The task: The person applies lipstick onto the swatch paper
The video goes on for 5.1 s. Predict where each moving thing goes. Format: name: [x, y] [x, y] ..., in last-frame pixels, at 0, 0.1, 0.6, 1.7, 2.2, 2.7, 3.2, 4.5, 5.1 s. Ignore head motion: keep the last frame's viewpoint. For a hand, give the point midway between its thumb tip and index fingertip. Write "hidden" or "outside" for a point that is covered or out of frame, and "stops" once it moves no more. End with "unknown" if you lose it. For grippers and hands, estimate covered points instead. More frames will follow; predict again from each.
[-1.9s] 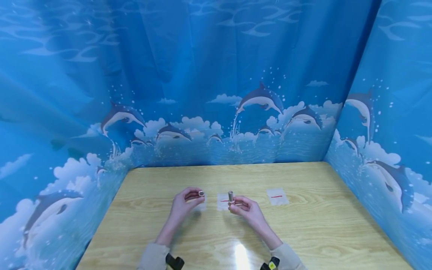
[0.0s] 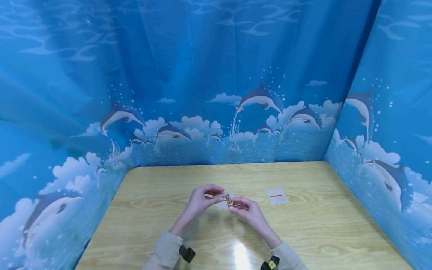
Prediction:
gold lipstick tube: [229, 201] [229, 202] [229, 203] [230, 202] [229, 202] [230, 201] [230, 201] [199, 194] [181, 192]
lipstick cap: [220, 194] [220, 194] [223, 194] [228, 193] [227, 193] [229, 194] [229, 194] [196, 187] [180, 185]
left hand: [224, 195] [224, 196] [226, 194] [233, 193] [232, 191] [231, 190] [231, 190] [197, 185] [180, 183]
right hand: [229, 206] [229, 206] [229, 206] [229, 204] [229, 203] [229, 202] [229, 202] [198, 194] [180, 193]

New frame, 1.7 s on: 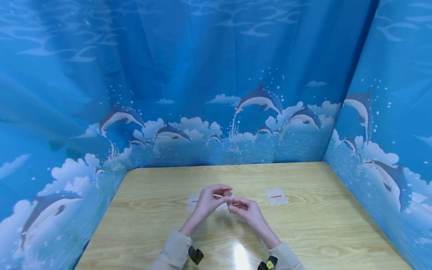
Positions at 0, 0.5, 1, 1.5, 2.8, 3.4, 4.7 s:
gold lipstick tube: [229, 203] [229, 203] [229, 201] [229, 202] [198, 195] [181, 193] hidden
lipstick cap: [227, 194] [227, 194] [228, 195] [229, 195] [196, 188] [179, 186] hidden
left hand: [232, 194] [231, 192] [230, 190] [230, 191] [196, 186] [179, 184] unknown
right hand: [228, 205] [228, 204] [229, 203] [228, 202] [198, 195] [179, 194] unknown

